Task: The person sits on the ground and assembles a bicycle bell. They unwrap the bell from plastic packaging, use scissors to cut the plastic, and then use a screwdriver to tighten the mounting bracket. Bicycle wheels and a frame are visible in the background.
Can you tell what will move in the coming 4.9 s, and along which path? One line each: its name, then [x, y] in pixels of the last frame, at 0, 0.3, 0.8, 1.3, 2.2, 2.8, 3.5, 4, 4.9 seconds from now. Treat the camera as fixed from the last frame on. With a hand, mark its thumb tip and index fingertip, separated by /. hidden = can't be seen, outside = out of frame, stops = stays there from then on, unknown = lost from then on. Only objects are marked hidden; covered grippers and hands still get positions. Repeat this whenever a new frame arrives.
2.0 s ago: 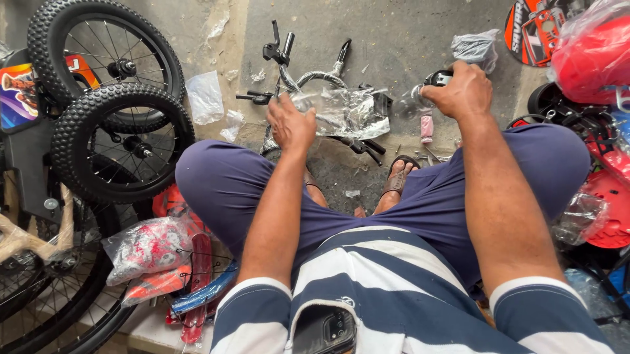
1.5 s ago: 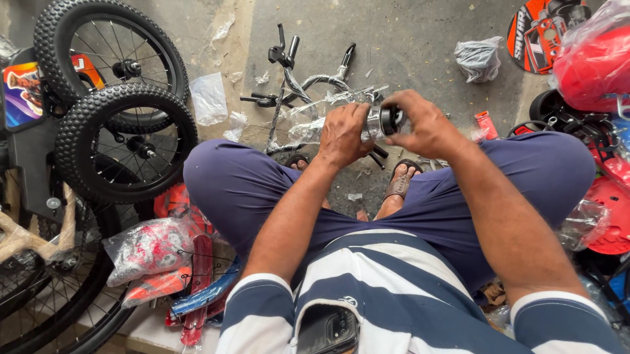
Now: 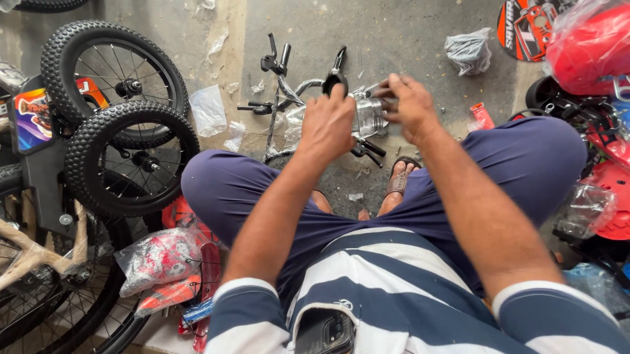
clear plastic bottle: hidden [334, 102] [346, 124] [359, 133] [354, 101] [442, 40] [442, 27] [417, 85] [373, 99]
black bottle cap with flip lid: [335, 85] [352, 68] [311, 97] [340, 101] [406, 100] [464, 69] [484, 71] [444, 131] [409, 132]
clear plastic bag: [359, 116] [359, 116] [359, 116] [359, 116] [359, 116] [344, 133] [344, 112] [344, 112] [338, 95]
left hand: [349, 134]/[348, 110] [363, 114]/[362, 94] [335, 153]/[323, 120] [356, 157]/[348, 116] [365, 125]/[340, 89] [384, 95]/[388, 81] [333, 87]/[342, 79] [315, 100]/[330, 78] [328, 111]/[345, 73]
right hand: [391, 78]/[381, 87] [377, 88]/[354, 92] [395, 97]/[385, 112] [399, 126]/[407, 124] [387, 115]/[390, 86] [444, 64]/[459, 55] [480, 47]/[477, 48] [456, 112]/[451, 107] [388, 127]/[399, 115]

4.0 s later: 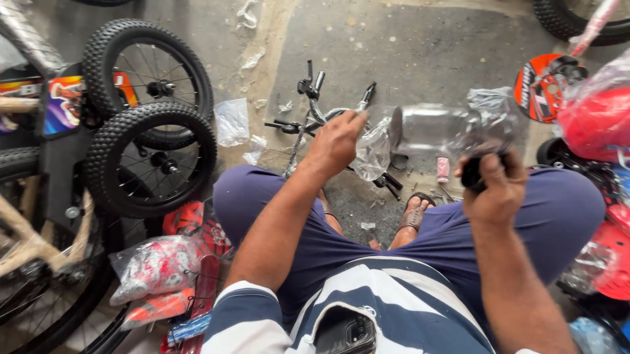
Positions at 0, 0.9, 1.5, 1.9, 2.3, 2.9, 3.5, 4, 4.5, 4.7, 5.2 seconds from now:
clear plastic bottle: [455, 129] [409, 136] [414, 127] [403, 147] [392, 148] [361, 206] [319, 248] [325, 246] [348, 232] [362, 236] [370, 249]
black bottle cap with flip lid: [478, 173] [442, 170] [454, 159] [424, 173] [449, 181] [404, 209] [363, 235] [380, 231] [387, 243] [389, 221] [380, 243]
clear plastic bag: [374, 146] [367, 130] [363, 122] [381, 141] [393, 146] [361, 191] [316, 236] [320, 242] [342, 229] [353, 231] [362, 247]
left hand: [350, 132]/[367, 113] [364, 143]/[386, 110] [367, 150]/[388, 110] [375, 160]/[402, 123] [372, 159]/[397, 122] [351, 161]/[368, 114] [337, 228]/[327, 219] [353, 246]/[339, 226] [355, 261]/[351, 203] [363, 265]/[365, 213] [370, 274]/[364, 238]
right hand: [491, 157]/[486, 152] [421, 163]/[434, 154] [426, 152]/[437, 140] [403, 173]/[411, 152] [420, 179]/[442, 145] [387, 192]/[384, 187] [352, 257]/[336, 221] [360, 257]/[348, 223] [377, 267]/[354, 231] [371, 240]/[355, 202] [365, 268]/[351, 210]

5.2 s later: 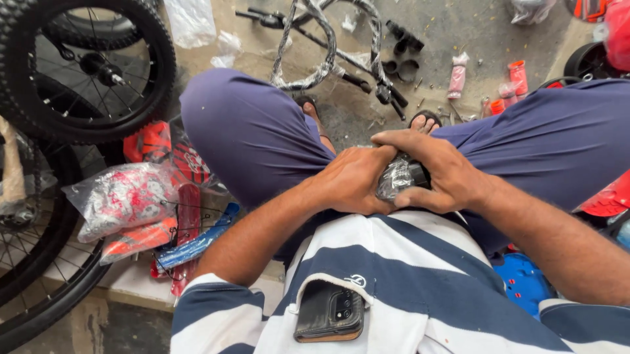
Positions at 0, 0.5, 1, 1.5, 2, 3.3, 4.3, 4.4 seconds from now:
black bottle cap with flip lid: [419, 174] [407, 182] [410, 173] [410, 175] [409, 165] [410, 170] [405, 170] [406, 167]
left hand: [395, 205]/[389, 163] [388, 204]/[382, 175] [389, 205]/[402, 155] [392, 205]/[404, 154] [389, 204]/[398, 154] [389, 204]/[401, 149] [388, 200]/[392, 154] [385, 199]/[389, 150]
right hand: [396, 202]/[383, 130] [379, 209]/[380, 135] [390, 188]/[407, 153] [392, 192]/[408, 151] [398, 192]/[404, 146] [393, 207]/[408, 151] [389, 190]/[400, 145] [384, 184]/[398, 145]

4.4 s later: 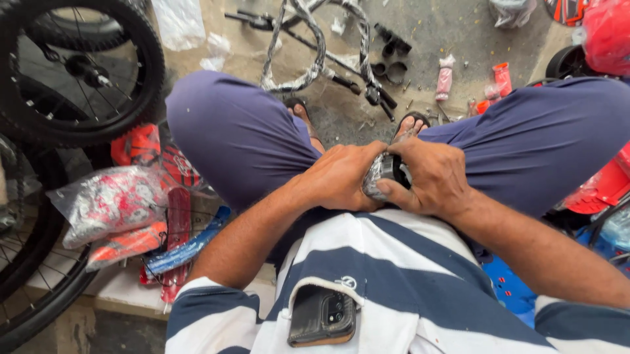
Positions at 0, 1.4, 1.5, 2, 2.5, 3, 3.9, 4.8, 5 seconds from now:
clear plastic bottle: [379, 177] [412, 149] [415, 142] [418, 133] [426, 95] outside hidden hidden hidden
black bottle cap with flip lid: [398, 171] [444, 123] [446, 112] [445, 93] [438, 43] outside hidden hidden hidden
clear plastic bag: [377, 178] [409, 152] [412, 147] [414, 139] [424, 103] outside hidden hidden hidden
black plastic clamp bracket: [393, 40] [393, 40] [393, 40] [393, 40] [393, 40] [393, 40] [393, 40] [388, 56] [387, 69]
left hand: [378, 203]/[382, 155] [420, 171]/[449, 102] [423, 165]/[456, 91] [423, 143]/[443, 74] [447, 98]/[435, 23] [422, 71]/[411, 24] [381, 85]/[373, 62] outside outside
right hand: [377, 188]/[390, 150] [481, 88]/[459, 86] [489, 88]/[464, 80] [444, 136]/[471, 73] [440, 118]/[469, 49] [602, 96]/outside unknown

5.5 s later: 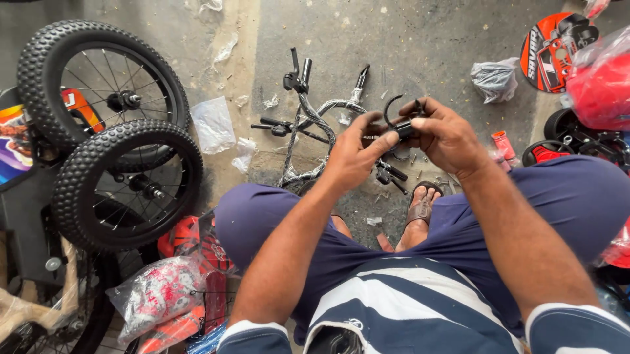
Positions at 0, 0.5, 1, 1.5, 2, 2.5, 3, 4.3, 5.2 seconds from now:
black plastic clamp bracket: [402, 120] [411, 134] [403, 104] [421, 98] [417, 135] [396, 134] [394, 136] [417, 124] [374, 170]
left hand: [391, 135]/[376, 113] [388, 147]/[379, 132] [373, 125]/[364, 104] [382, 124]/[394, 109] [376, 121]/[392, 119] [391, 133]/[390, 116] [389, 131]/[386, 117] [375, 125]/[374, 112] [357, 166]/[351, 142]
right hand: [416, 123]/[404, 112] [426, 115]/[417, 112] [410, 143]/[412, 135] [407, 114]/[412, 98] [415, 140]/[411, 124] [402, 137]/[390, 131] [398, 141]/[385, 133] [479, 99]/[484, 96] [446, 224]/[448, 219]

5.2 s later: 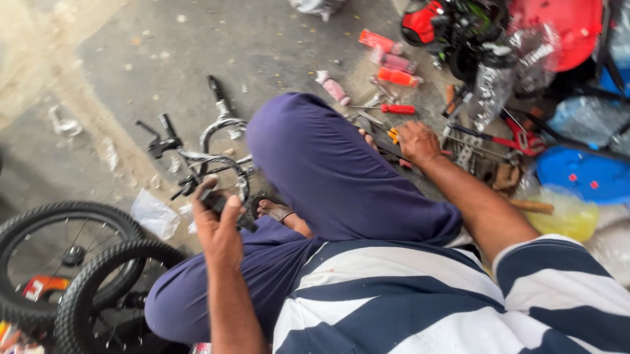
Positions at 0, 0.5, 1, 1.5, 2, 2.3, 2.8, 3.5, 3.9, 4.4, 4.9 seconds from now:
black plastic clamp bracket: [224, 206] [224, 188] [209, 200] [239, 191] [251, 185] [249, 191] [235, 193] [222, 243] [232, 248] [240, 245] [241, 244]
orange-handled scissors: [388, 131] [404, 95] [437, 19] [255, 163] [270, 146] [270, 148] [276, 127] [252, 229] [246, 240] [248, 243] [240, 241]
left hand: [233, 198]/[214, 180] [241, 181]/[217, 161] [220, 191]/[208, 173] [263, 190]/[249, 180] [279, 183]/[263, 177] [274, 186]/[262, 178] [248, 185]/[237, 176] [230, 240]/[218, 224] [239, 238]/[233, 228] [244, 234]/[241, 227] [244, 236]/[239, 232]
right hand: [400, 136]/[400, 130] [407, 109]/[419, 103] [447, 57]/[454, 42] [282, 169]/[276, 156] [309, 151]/[302, 136] [304, 154]/[291, 145] [294, 139]/[277, 125] [292, 228]/[270, 218] [285, 239]/[261, 230] [291, 237]/[253, 228] [282, 245]/[254, 229]

